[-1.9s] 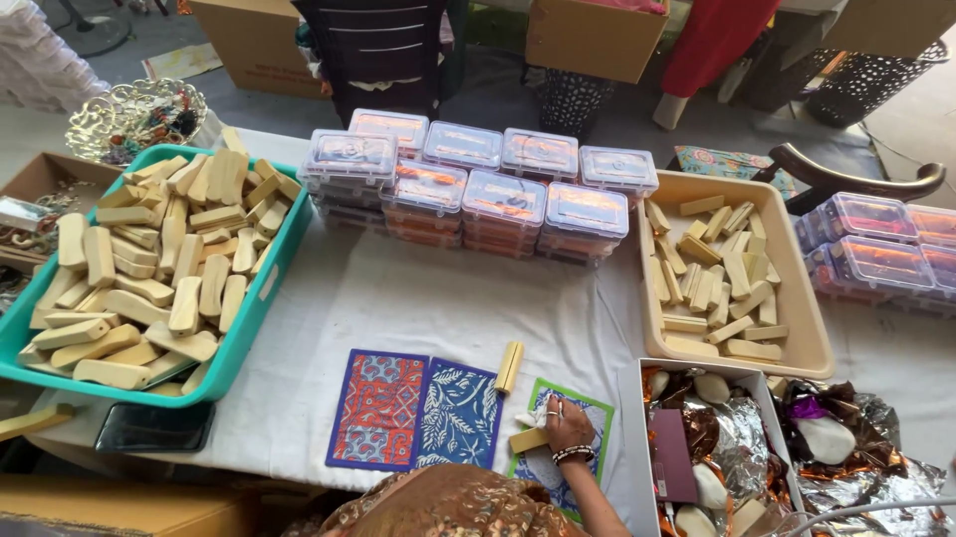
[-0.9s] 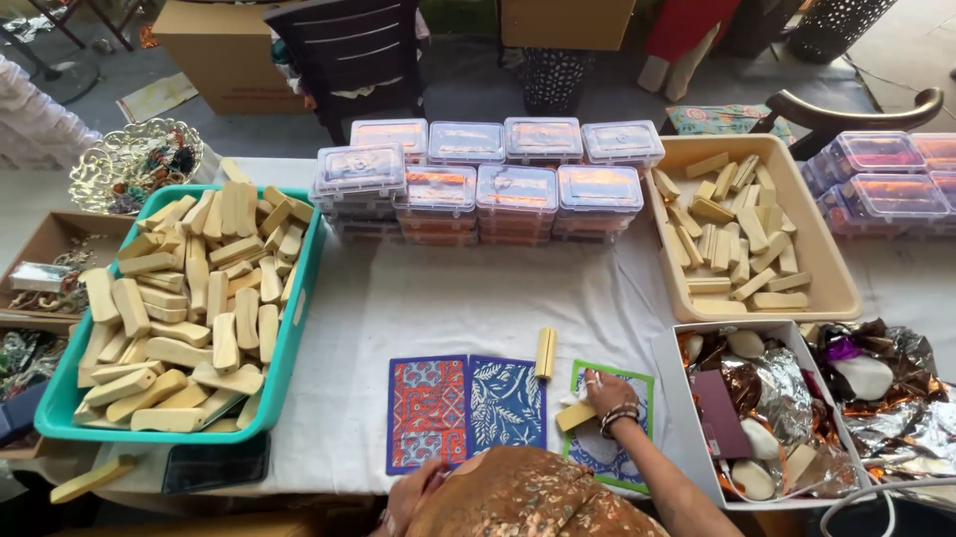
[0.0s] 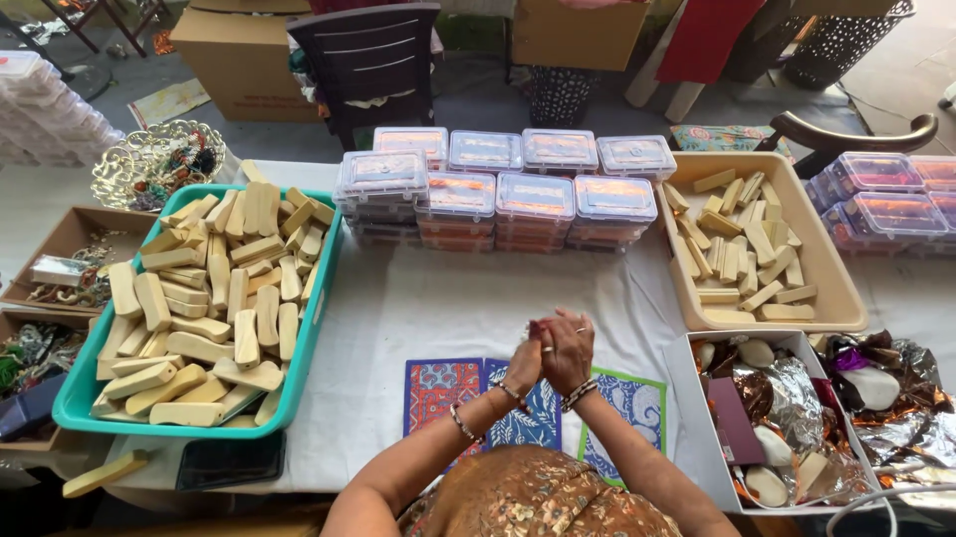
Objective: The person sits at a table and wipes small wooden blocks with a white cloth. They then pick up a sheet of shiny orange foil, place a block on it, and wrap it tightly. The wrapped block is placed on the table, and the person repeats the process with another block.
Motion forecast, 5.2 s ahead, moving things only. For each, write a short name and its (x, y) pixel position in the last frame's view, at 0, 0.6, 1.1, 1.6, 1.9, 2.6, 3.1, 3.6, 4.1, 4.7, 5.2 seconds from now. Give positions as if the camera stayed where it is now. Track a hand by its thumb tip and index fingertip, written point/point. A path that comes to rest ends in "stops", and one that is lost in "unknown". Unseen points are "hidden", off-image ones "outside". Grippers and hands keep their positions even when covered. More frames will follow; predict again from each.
white cloth: (538, 333) (534, 336) (574, 338) (579, 340) (539, 351) (557, 382) (556, 371) (561, 353) (597, 336) (578, 324) (543, 370)
small wooden block: hidden hidden (548, 359) (558, 361) (537, 362) (494, 363) (479, 370) stops
small wooden block: (555, 361) (555, 361) (555, 361) (555, 361) (555, 361) (555, 361) (543, 369) (546, 366) (561, 370) (557, 368) (538, 339)
left hand: (530, 325)/(556, 344) (541, 342)/(556, 344) (550, 355)/(550, 358) (565, 358)/(566, 377) (546, 344)/(560, 345) (494, 374)/(488, 358) (533, 378)/(541, 356) (551, 349)/(556, 355) (561, 358)/(565, 360) (556, 354)/(560, 367) (531, 334)/(540, 332)
right hand: (546, 326)/(544, 319) (545, 345)/(543, 341) (595, 330)/(583, 336) (583, 317)/(579, 325) (541, 347)/(543, 336) (548, 383)/(563, 362) (554, 380)/(557, 354) (565, 338)/(566, 335) (608, 310)/(596, 325) (576, 316)/(575, 321) (541, 347)/(545, 330)

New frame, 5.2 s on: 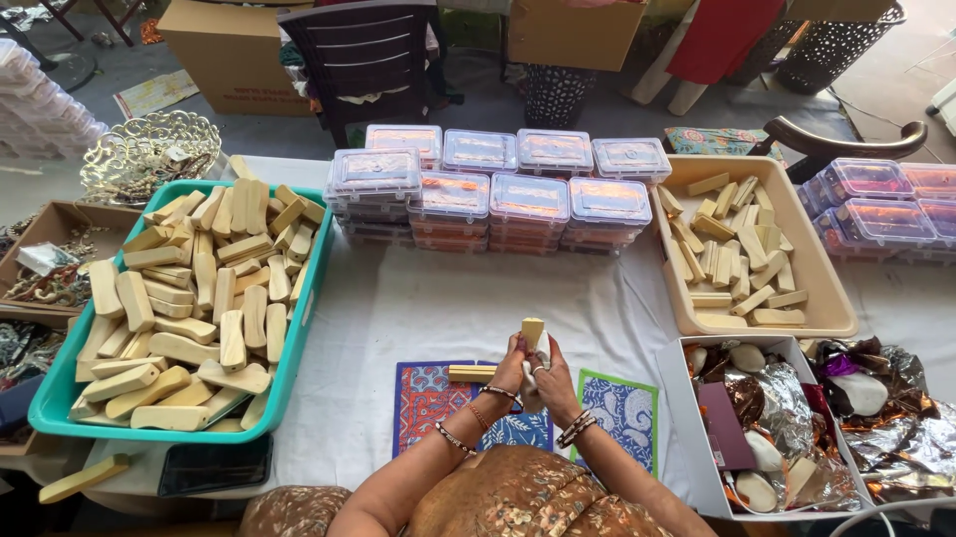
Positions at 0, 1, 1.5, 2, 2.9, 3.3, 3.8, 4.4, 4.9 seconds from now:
white cloth: (535, 373) (534, 361) (582, 332) (552, 366) (546, 347) (575, 377) (571, 342) (578, 340) (544, 349)
small wooden block: (530, 340) (565, 337) (544, 349) (531, 342) (539, 381) (519, 360) (520, 354) (545, 360) (525, 343)
left hand: (523, 336)/(532, 334) (536, 363)/(534, 367) (531, 350)/(533, 364) (532, 369)/(520, 334) (543, 365)/(549, 368) (516, 352)/(523, 358) (514, 342)/(522, 349) (539, 349)/(547, 354) (524, 340)/(509, 314)
right hand: (533, 350)/(537, 333) (532, 345)/(538, 339) (580, 309)/(571, 323) (541, 346)/(538, 343) (544, 340)/(542, 338) (567, 376)/(572, 354) (563, 341)/(568, 333) (592, 324)/(575, 326) (531, 344)/(528, 332)

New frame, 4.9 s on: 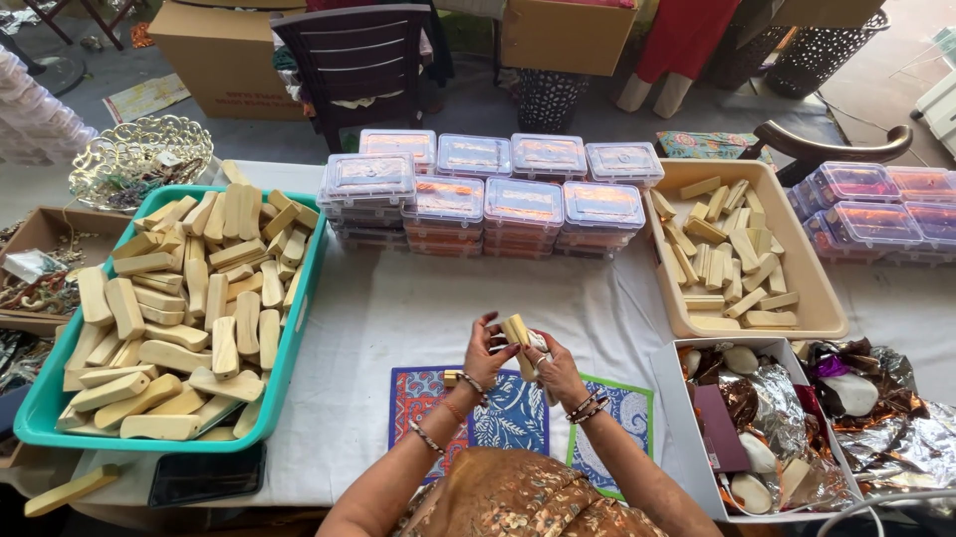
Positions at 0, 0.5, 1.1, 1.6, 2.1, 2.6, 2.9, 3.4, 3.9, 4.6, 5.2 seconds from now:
white cloth: (539, 351) (558, 339) (537, 332) (521, 364) (549, 353) (537, 363) (545, 355) (567, 327) (563, 346) (542, 368) (525, 340)
small wooden block: (520, 345) (533, 357) (533, 374) (530, 360) (526, 347) (521, 338) (525, 354) (528, 355) (537, 365) (519, 366) (544, 328)
left hand: (519, 342)/(504, 316) (521, 365)/(514, 342) (527, 355)/(528, 365) (530, 359)/(536, 364) (520, 346)/(526, 345) (525, 349)/(516, 333) (530, 370)/(522, 333) (530, 355)/(526, 354) (534, 358)/(539, 361) (523, 379)/(518, 351) (527, 352)/(526, 354)
right hand: (526, 345)/(523, 334) (546, 326)/(541, 332) (542, 329)/(540, 330) (526, 354)/(525, 343) (563, 329)/(548, 333) (521, 364)/(526, 335) (536, 356)/(533, 353) (551, 327)/(559, 324) (575, 327)/(559, 333) (528, 375)/(526, 364) (532, 343)/(535, 333)

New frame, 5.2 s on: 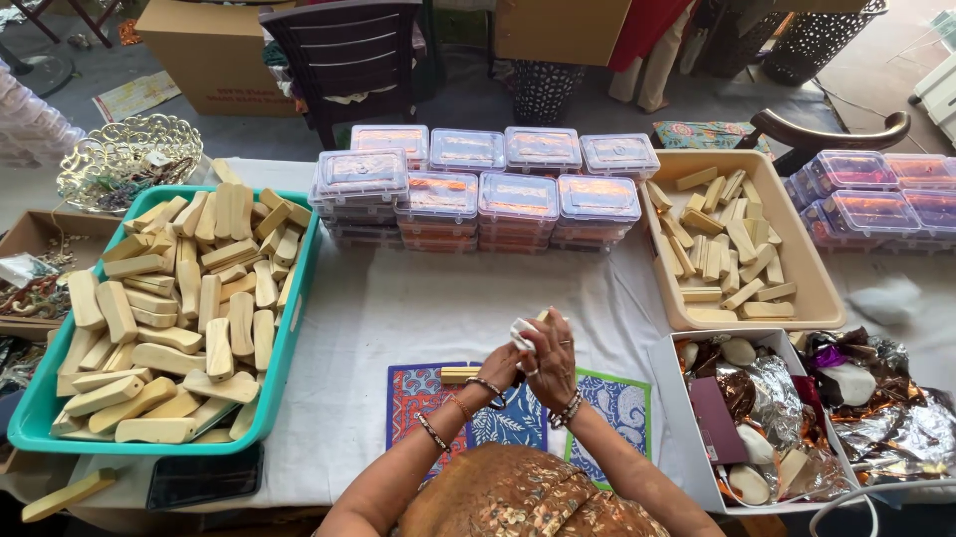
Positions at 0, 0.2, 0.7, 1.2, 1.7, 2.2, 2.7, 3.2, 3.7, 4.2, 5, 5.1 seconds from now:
white cloth: (523, 334) (544, 327) (537, 340) (542, 355) (524, 361) (548, 357) (532, 373) (557, 350) (529, 362) (565, 370) stops
small wooden block: (462, 374) (462, 374) (462, 374) (462, 374) (462, 374) (462, 374) (462, 374) (462, 374) (462, 374) (462, 374) (477, 362) (475, 361)
small wooden block: (542, 321) (532, 364) (525, 332) (526, 368) (527, 355) (529, 342) (520, 373) (533, 363) (515, 362) (499, 361) (480, 356) (478, 354)
left hand: (525, 345)/(524, 348) (531, 347)/(531, 363) (527, 365)/(519, 351) (523, 382)/(514, 357) (526, 361)/(525, 378) (528, 355)/(523, 354) (516, 384)/(525, 333) (529, 375)/(514, 353) (533, 374)/(538, 377) (502, 367)/(497, 352) (459, 366)/(470, 347) (458, 366)/(468, 346)
right hand: (530, 337)/(533, 327) (550, 321)/(546, 318) (527, 339)/(529, 332) (530, 352)/(531, 358) (526, 349)/(528, 344) (559, 328)/(545, 336) (519, 372)/(521, 366) (545, 343)/(543, 344) (537, 348)/(535, 344) (557, 377)/(567, 361) (560, 381)/(566, 360) (567, 379)/(569, 360)

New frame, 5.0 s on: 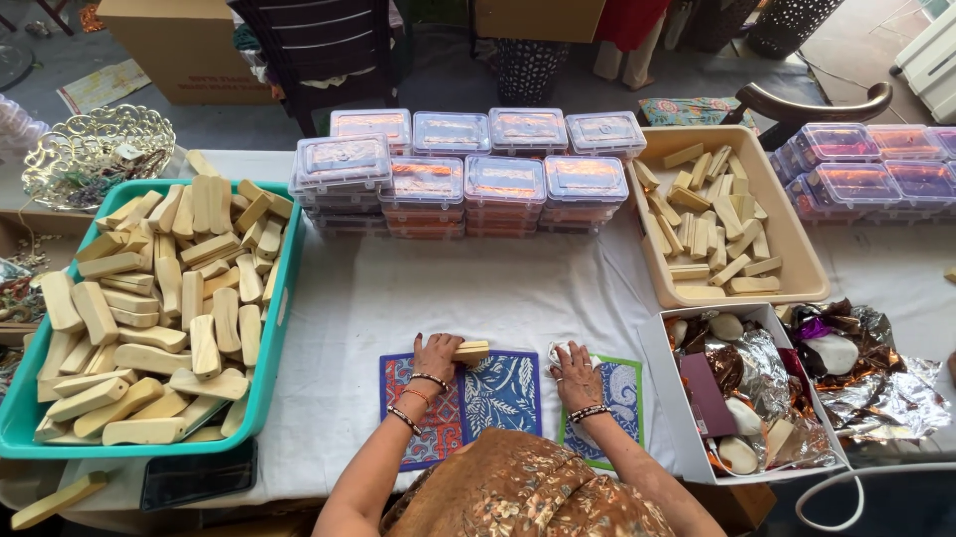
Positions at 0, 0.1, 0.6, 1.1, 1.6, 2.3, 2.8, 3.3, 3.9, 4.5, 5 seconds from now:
white cloth: (557, 355) (559, 355) (629, 345) (632, 352) stops
small wooden block: (468, 355) (465, 353) (462, 330) (500, 290) (505, 287) (493, 356) (504, 372) (516, 369) stops
small wooden block: (472, 346) (469, 344) (470, 323) (519, 289) (525, 288) (504, 350) (507, 363) (513, 359) (501, 355) stops
left hand: (451, 358)/(461, 338) (450, 357)/(459, 338) (472, 340)/(460, 327) (517, 301)/(516, 295) (513, 300)/(526, 290) (507, 372)/(498, 352) (503, 380)/(500, 352) (502, 378)/(497, 352) stops
right hand: (552, 367)/(558, 346) (559, 365)/(560, 346) (607, 345)/(626, 322) (514, 333)/(527, 302) (540, 312)/(531, 295) (515, 368)/(506, 330) (517, 379)/(509, 347) (525, 366)/(531, 332) (743, 329)/(753, 313) (733, 329)/(741, 326) (694, 334)/(709, 333)

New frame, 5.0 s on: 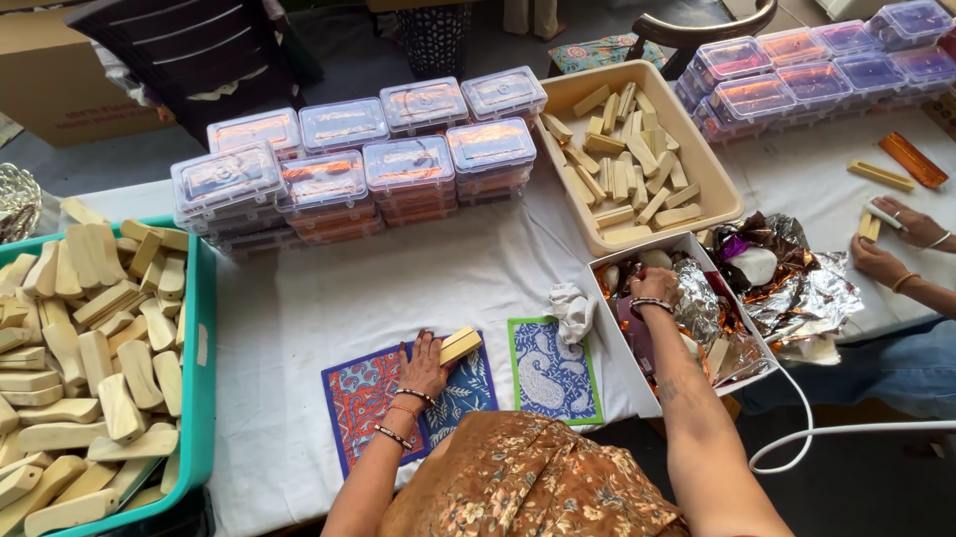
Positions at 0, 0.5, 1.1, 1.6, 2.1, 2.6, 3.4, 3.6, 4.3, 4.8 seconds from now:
shiny orange foil sheet: hidden hidden hidden hidden (615, 268) (516, 300) (458, 321) (454, 322) (451, 317) (443, 320)
left hand: (446, 365)/(439, 338) (447, 362)/(440, 337) (446, 363)/(439, 336) (444, 364)/(437, 336) (444, 364)/(435, 335) (475, 334)/(465, 310) (418, 331)/(415, 336) (423, 331)/(419, 323) (413, 337)/(404, 321) (422, 340)/(399, 308)
right hand: (630, 281)/(644, 277) (598, 281)/(609, 275) (617, 311)/(616, 310) (601, 278)/(604, 266) (622, 261)/(630, 258) (535, 299)/(530, 294) (473, 317)/(471, 300) (469, 320)/(470, 305) (491, 303)/(481, 300) (480, 309)/(473, 299)

